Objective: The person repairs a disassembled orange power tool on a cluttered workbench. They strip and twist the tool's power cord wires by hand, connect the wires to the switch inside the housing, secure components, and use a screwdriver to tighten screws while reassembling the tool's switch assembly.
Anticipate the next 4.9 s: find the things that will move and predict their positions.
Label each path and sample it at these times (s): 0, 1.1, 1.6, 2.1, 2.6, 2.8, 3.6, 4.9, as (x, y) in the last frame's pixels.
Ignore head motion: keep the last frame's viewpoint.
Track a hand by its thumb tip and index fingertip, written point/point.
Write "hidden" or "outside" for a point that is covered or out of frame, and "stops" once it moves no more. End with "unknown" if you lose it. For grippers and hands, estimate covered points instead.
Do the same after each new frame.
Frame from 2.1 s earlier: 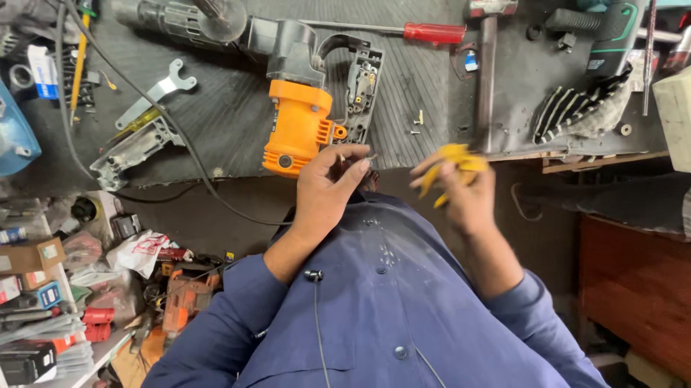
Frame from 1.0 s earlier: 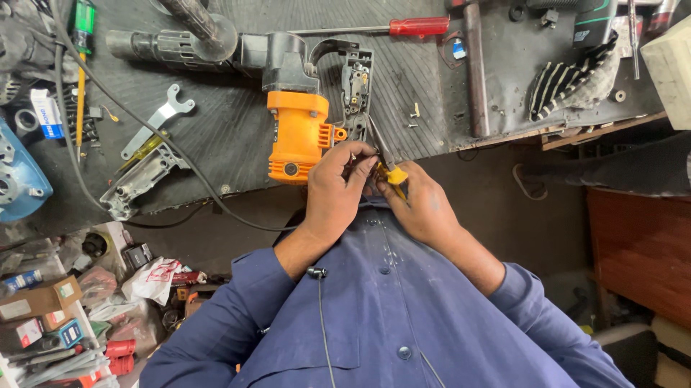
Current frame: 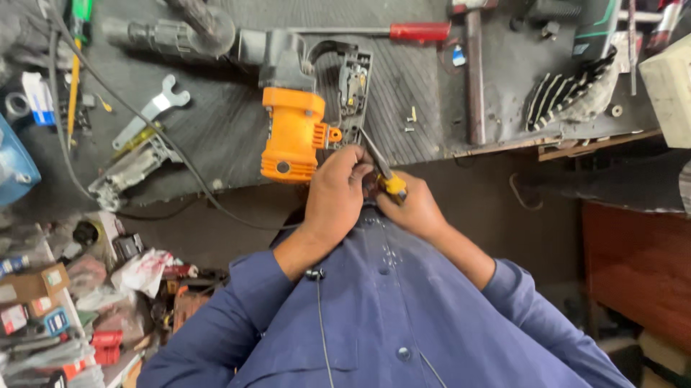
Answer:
yellow-handled pliers: (390, 179) (388, 180) (519, 70) stops
black power cord: (186, 162) (197, 176) (194, 174) (198, 181) (216, 194) (210, 185) (185, 151) (215, 82)
left hand: (367, 162)/(364, 159) (389, 175)/(356, 175) (360, 177)/(357, 172) (360, 194)/(355, 189) (370, 188)/(365, 181) (368, 179)/(362, 174) (350, 179)/(349, 173) (306, 58)/(310, 46)
right hand: (373, 188)/(373, 174) (367, 203)/(359, 186) (505, 104)/(527, 71) (389, 183)/(369, 169) (375, 177)/(377, 180) (369, 163)/(360, 165) (360, 149)/(351, 154) (361, 121)/(352, 134)

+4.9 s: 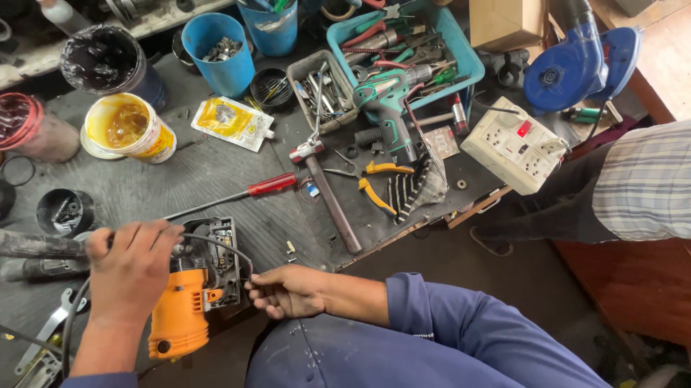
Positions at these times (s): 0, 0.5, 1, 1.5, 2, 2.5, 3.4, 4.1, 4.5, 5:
black power cord: (81, 293) (95, 329) outside outside (139, 346) (150, 356) (133, 353) (84, 371) (79, 360) (78, 230)
left hand: (175, 237)/(176, 227) (212, 273)/(216, 262) outside outside outside outside outside outside/(145, 382) outside/(139, 383) (88, 246)/(69, 239)
right hand: (238, 271)/(233, 285) (276, 273)/(277, 280) (275, 272)/(278, 278) (242, 371)/(226, 345) (265, 297)/(250, 283) (264, 296)/(254, 282) (260, 307)/(247, 284) (253, 323)/(251, 307) (247, 384)/(250, 346) (247, 280)/(244, 254)

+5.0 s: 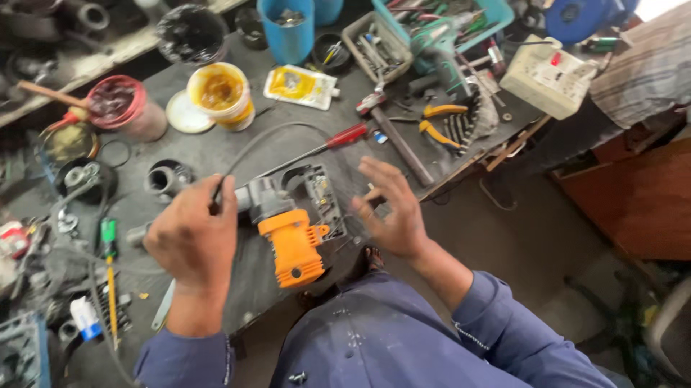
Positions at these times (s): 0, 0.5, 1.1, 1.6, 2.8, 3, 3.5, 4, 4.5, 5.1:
black power cord: (229, 170) (265, 204) (265, 204) (265, 204) hidden hidden (249, 230) (250, 223) (247, 220) (245, 216)
left hand: (232, 188)/(217, 182) (310, 224)/(304, 208) (357, 243)/(350, 232) (367, 247)/(337, 224) unknown
right hand: (362, 206)/(364, 177) (401, 242)/(396, 234) (414, 227)/(406, 220) (407, 238)/(400, 234) unknown

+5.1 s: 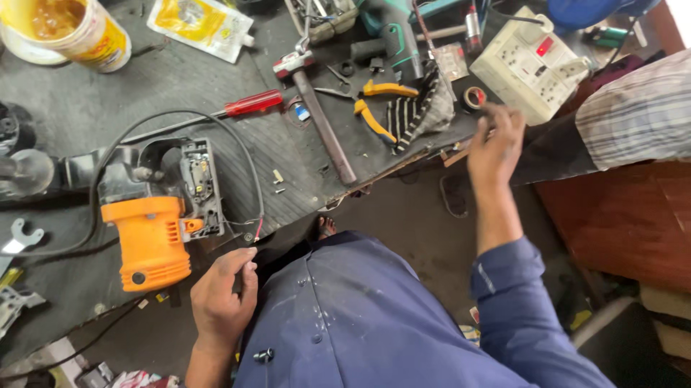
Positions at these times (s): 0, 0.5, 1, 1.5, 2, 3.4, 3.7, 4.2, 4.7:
black power cord: (94, 189) (94, 189) (93, 211) (90, 211) (82, 210) (88, 206) (87, 207) stops
black electrical tape roll: (474, 98) (427, 152) (242, 247) (249, 241) (256, 236) (264, 244) (259, 239) (245, 214) (241, 224)
left hand: (249, 261)/(249, 251) (268, 266)/(262, 252) (261, 259)/(248, 259) (260, 256)/(249, 236) (259, 255)/(256, 243) (267, 260)/(267, 248) (269, 261)/(256, 229) (254, 233)/(239, 217) (248, 247)/(229, 236)
right hand: (479, 119)/(480, 99) (405, 162)/(411, 156) (262, 222)/(262, 206) (276, 228)/(268, 218) (271, 228)/(259, 205) (269, 229)/(264, 221) (272, 229)/(266, 217) (268, 226)/(266, 216) (260, 223)/(259, 216)

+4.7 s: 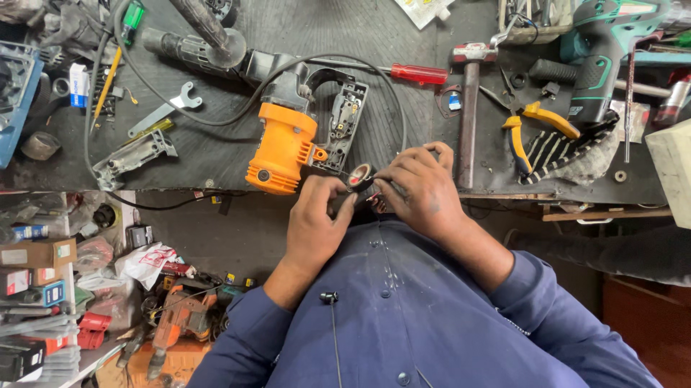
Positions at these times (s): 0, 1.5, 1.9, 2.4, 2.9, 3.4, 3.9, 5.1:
black electrical tape roll: (360, 177) (366, 200) (357, 198) (375, 173) (365, 191) (358, 197) (367, 165) (354, 195)
left hand: (355, 199)/(346, 182) (360, 195)/(377, 176) (362, 206)/(364, 177) (372, 188)/(376, 158) (364, 196)/(373, 190) (359, 185)/(359, 178) (349, 163)/(372, 137) (366, 206)/(353, 171)

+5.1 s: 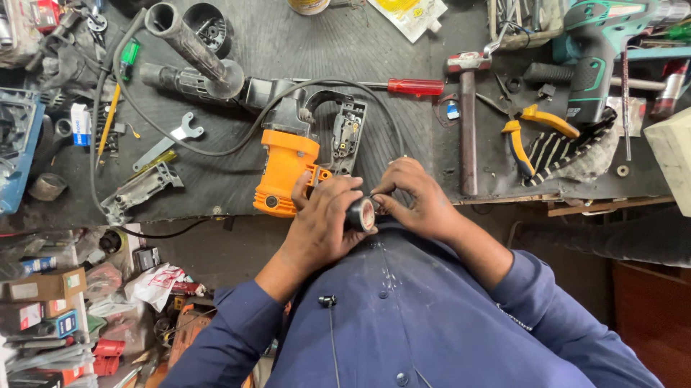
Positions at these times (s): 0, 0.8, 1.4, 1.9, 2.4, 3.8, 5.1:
black electrical tape roll: (362, 213) (366, 207) (362, 185) (367, 217) (363, 192) hidden (205, 184)
left hand: (374, 223)/(359, 191) (359, 204)/(375, 188) (369, 203)/(353, 162) (373, 220)/(365, 194) (372, 184)/(361, 174) (354, 230)/(358, 217) (230, 167)/(198, 156)
right hand: (377, 200)/(378, 193) (379, 194)/(383, 188) (381, 203)/(381, 194) (380, 204)/(381, 196) (380, 211)/(380, 202) (361, 225)/(364, 219) (361, 226)/(360, 216)

